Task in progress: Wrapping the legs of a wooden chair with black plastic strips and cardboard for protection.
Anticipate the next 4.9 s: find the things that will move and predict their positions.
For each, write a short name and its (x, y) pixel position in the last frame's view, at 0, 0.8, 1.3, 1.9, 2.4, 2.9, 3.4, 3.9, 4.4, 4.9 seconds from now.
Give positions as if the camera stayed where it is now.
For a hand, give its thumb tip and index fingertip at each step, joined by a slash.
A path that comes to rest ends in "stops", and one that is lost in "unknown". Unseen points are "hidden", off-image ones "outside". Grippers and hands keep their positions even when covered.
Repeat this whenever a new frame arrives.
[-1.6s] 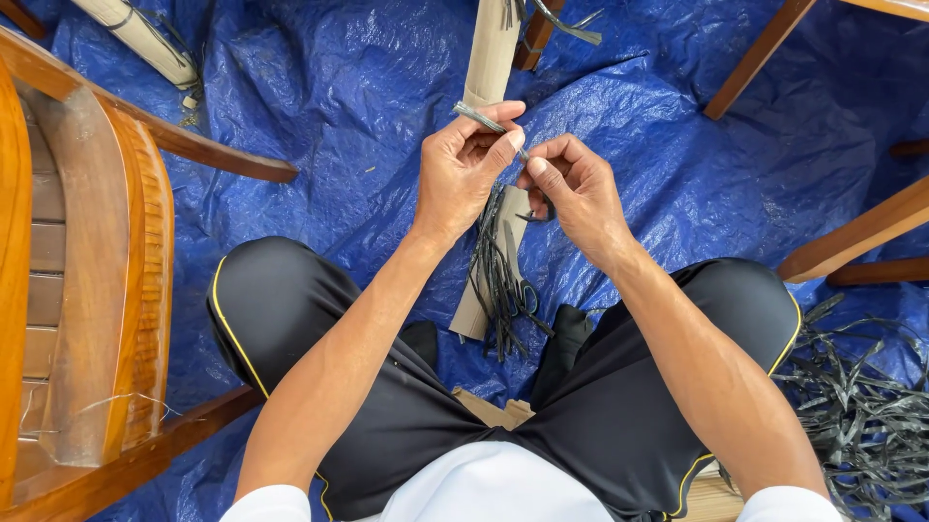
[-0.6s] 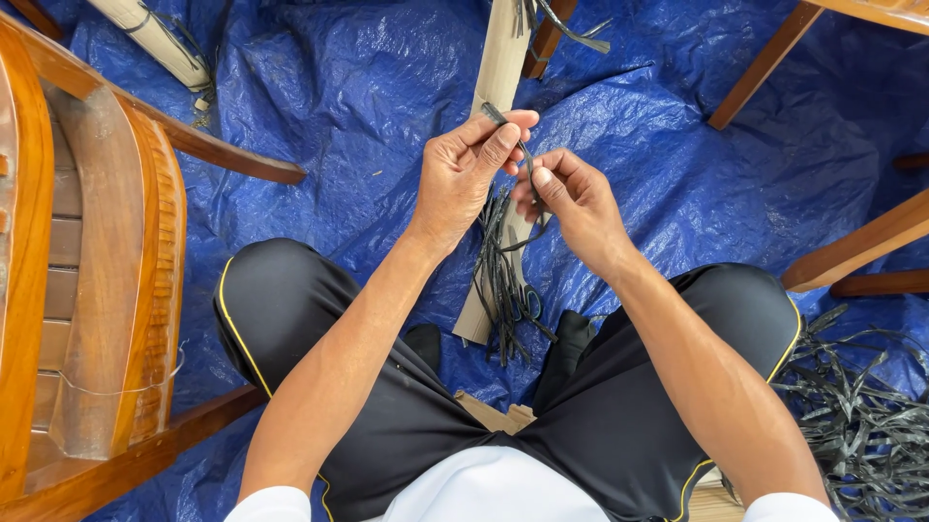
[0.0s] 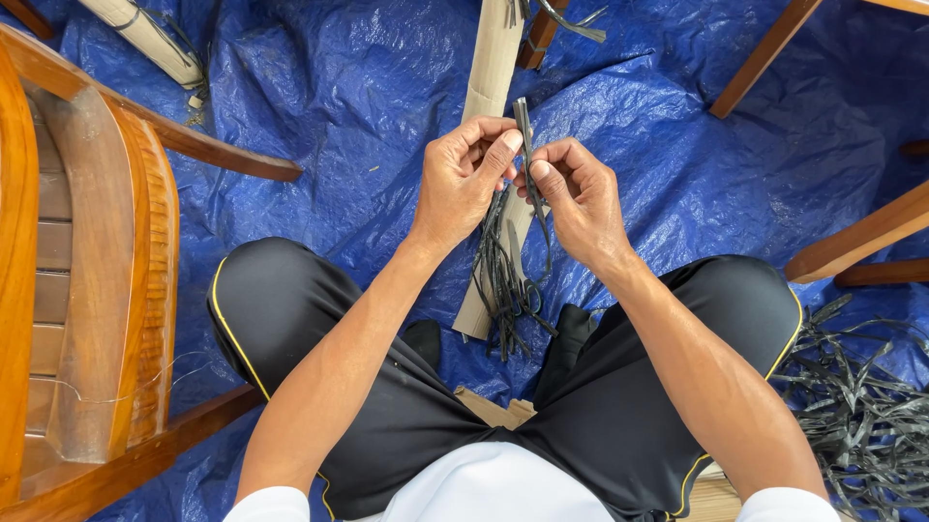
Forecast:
left hand: (517, 139)/(523, 132) (523, 150)/(512, 142) (526, 144)/(523, 139) (531, 153)/(528, 145) (533, 164)/(519, 159) (529, 165)/(525, 154) (522, 158)/(520, 156) (534, 168)/(531, 151) (531, 172)/(524, 173) (520, 152)/(521, 145)
right hand: (538, 163)/(530, 168) (528, 166)/(534, 164) (526, 166)/(531, 156) (528, 165)/(535, 160) (525, 167)/(541, 148) (536, 155)/(536, 145) (549, 147)/(538, 154) (552, 143)/(542, 158) (542, 149)/(541, 145) (527, 162)/(531, 162)

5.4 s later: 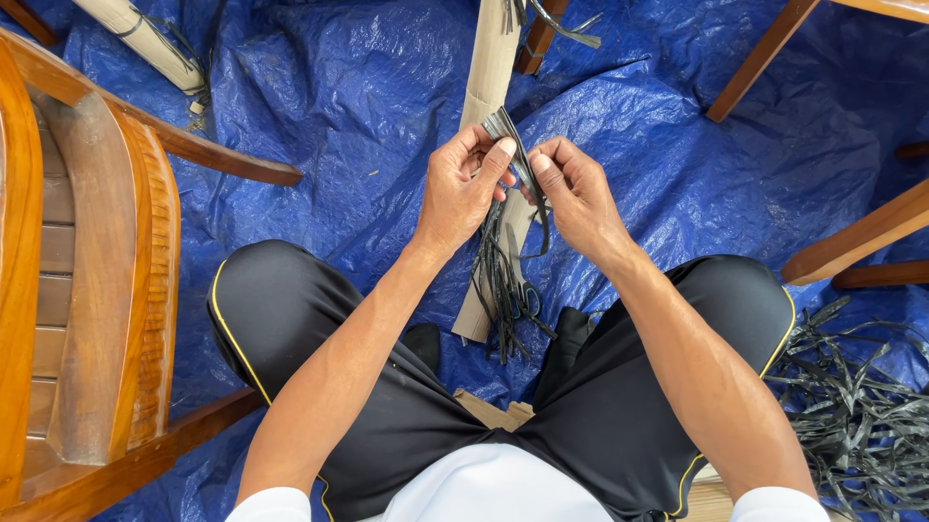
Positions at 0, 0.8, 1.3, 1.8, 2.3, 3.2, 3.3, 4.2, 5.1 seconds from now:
black plastic strip: (528, 177) (527, 164) (526, 173) (520, 172) (378, 64) (532, 72) (569, 43) (545, 43) (521, 40)
black plastic strip: hidden hidden hidden hidden (585, 125) (580, 138) (598, 113) (611, 80) (597, 41)
left hand: (511, 143)/(517, 148) (533, 165)/(518, 166) (525, 157)/(523, 148) (523, 155)/(519, 150) (275, 35)/(285, 39) (493, 29)/(492, 21) (477, 16)/(480, 11) (464, 22)/(462, 14) (510, 40)/(516, 21)
right hand: (536, 156)/(527, 171) (532, 160)/(538, 152) (535, 156)/(534, 158) (545, 149)/(542, 154) (715, 102)/(715, 99) (546, 105)/(530, 119) (575, 80)/(562, 93) (573, 71)/(569, 89) (519, 56)/(517, 40)

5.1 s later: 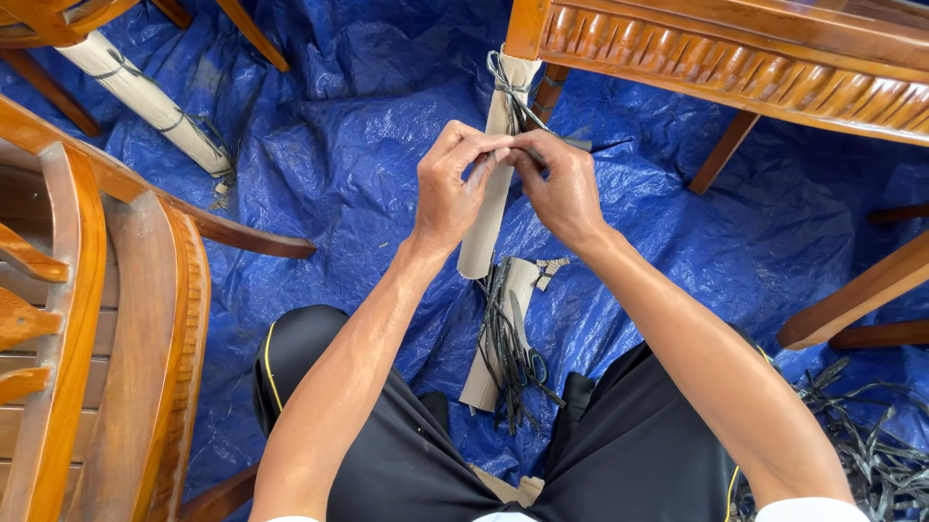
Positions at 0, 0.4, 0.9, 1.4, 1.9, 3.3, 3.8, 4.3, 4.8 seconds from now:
black plastic strip: (511, 149) (517, 146) (486, 146) (497, 155) (499, 167) (501, 148) (499, 144) stops
black plastic strip: (578, 148) (545, 172) (529, 157) (553, 166) (545, 181) (552, 188) (542, 190) (530, 185) (523, 158)
left hand: (502, 151)/(506, 137) (469, 147)/(456, 151) (501, 183)/(492, 180) (515, 172)/(505, 166) (490, 153)/(484, 153) (448, 121)/(448, 128) (451, 113)/(451, 122) (450, 125)/(449, 133) (501, 158)/(488, 154)
right hand: (510, 160)/(508, 147) (527, 151)/(522, 143) (508, 153)/(501, 130) (492, 169)/(485, 147) (516, 176)/(495, 152) (524, 172)/(530, 158) (524, 168)/(525, 164) (507, 155)/(507, 143) (498, 148)/(496, 136)

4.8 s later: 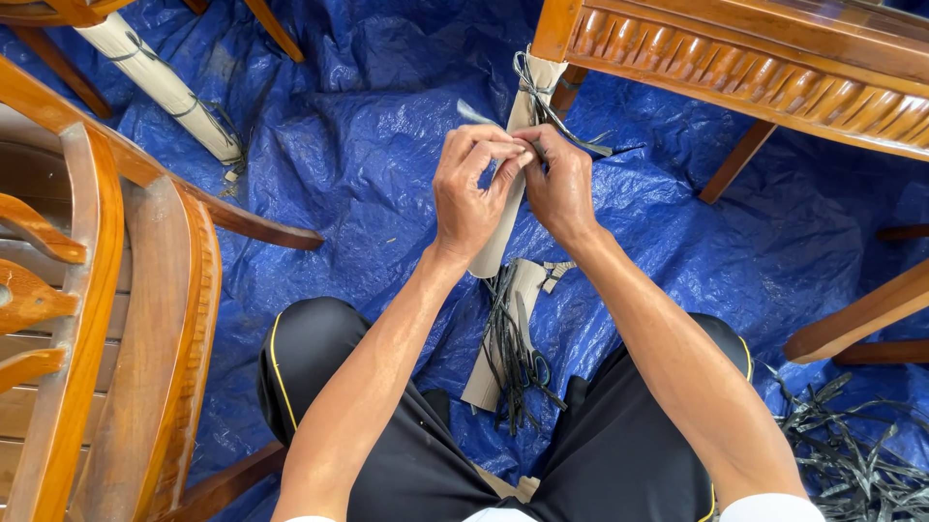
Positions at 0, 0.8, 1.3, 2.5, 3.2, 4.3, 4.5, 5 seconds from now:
black plastic strip: (546, 160) (564, 148) (559, 170) (548, 179) (554, 200) (648, 283) (652, 282) (598, 206)
left hand: (527, 157)/(515, 153) (512, 142)/(518, 128) (517, 144)/(514, 137) (498, 124)/(499, 120) (553, 209)/(544, 197) (280, 436)/(306, 401) (243, 400)/(281, 384) (336, 277)/(328, 289)
right hand: (522, 148)/(521, 136) (519, 144)/(517, 140) (526, 148)/(532, 135) (536, 151)/(540, 150) (544, 199)/(561, 184) (631, 295)/(624, 296) (671, 294)/(660, 312) (608, 208)/(592, 222)

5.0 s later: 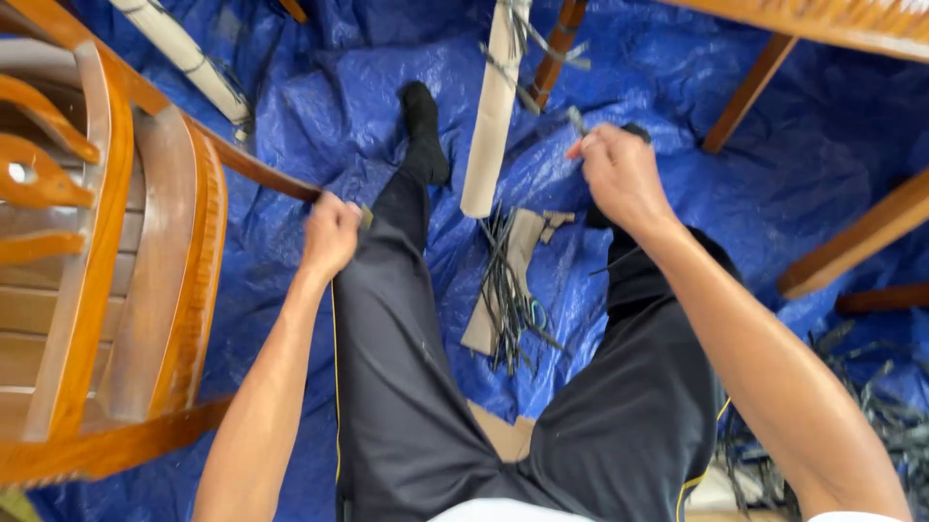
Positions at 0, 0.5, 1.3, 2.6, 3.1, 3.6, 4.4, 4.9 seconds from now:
black plastic strip: (584, 130) (697, 204) (700, 202) (558, 105) (528, 139) (516, 112) (514, 131) (516, 133)
left hand: (344, 204)/(337, 216) (404, 203)/(384, 204) (438, 177)/(424, 182) (486, 75)/(492, 78) (495, 105)/(497, 101) (509, 138)/(508, 129) (498, 125)/(520, 102) (512, 116)/(510, 123)
right hand: (592, 131)/(578, 148) (641, 209)/(675, 202) (680, 187)/(703, 179) (572, 112)/(568, 110) (533, 141)/(524, 133) (529, 119)/(525, 104) (529, 143)/(510, 117) (524, 129)/(525, 119)

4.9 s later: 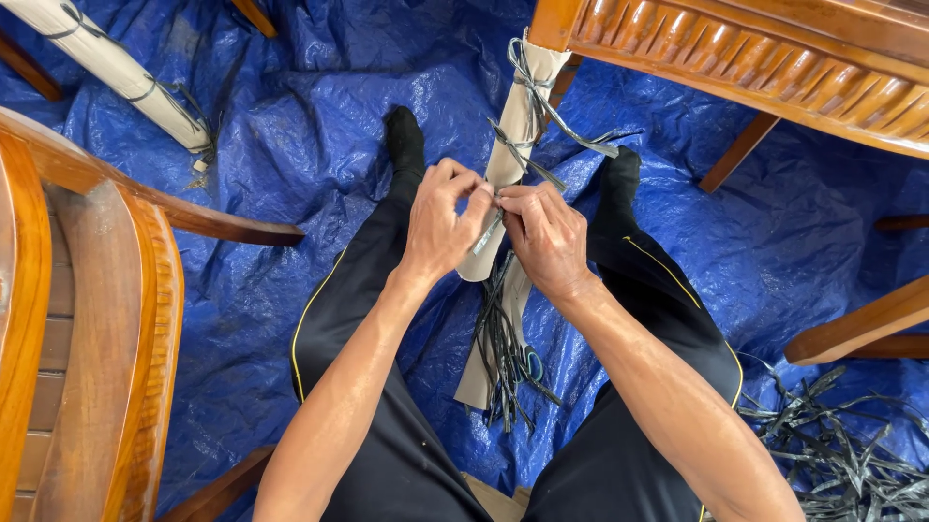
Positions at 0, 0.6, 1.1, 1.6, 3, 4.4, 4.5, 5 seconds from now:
black plastic strip: (495, 210) (501, 187) (503, 179) (509, 176) (498, 191) (493, 188) (493, 187) (498, 193)
left hand: (489, 188)/(487, 194) (477, 176)/(478, 180) (464, 158)/(467, 160) (467, 154)/(471, 155) (481, 192)/(477, 187) (485, 189)/(500, 172) (490, 190)/(500, 172) (491, 182)/(487, 176)
right hand: (504, 206)/(506, 201) (506, 202)/(520, 204) (529, 200)/(544, 204) (524, 192)/(526, 186) (509, 189)/(505, 182) (497, 192)/(495, 183) (496, 193)/(494, 184) (509, 187)/(508, 171)

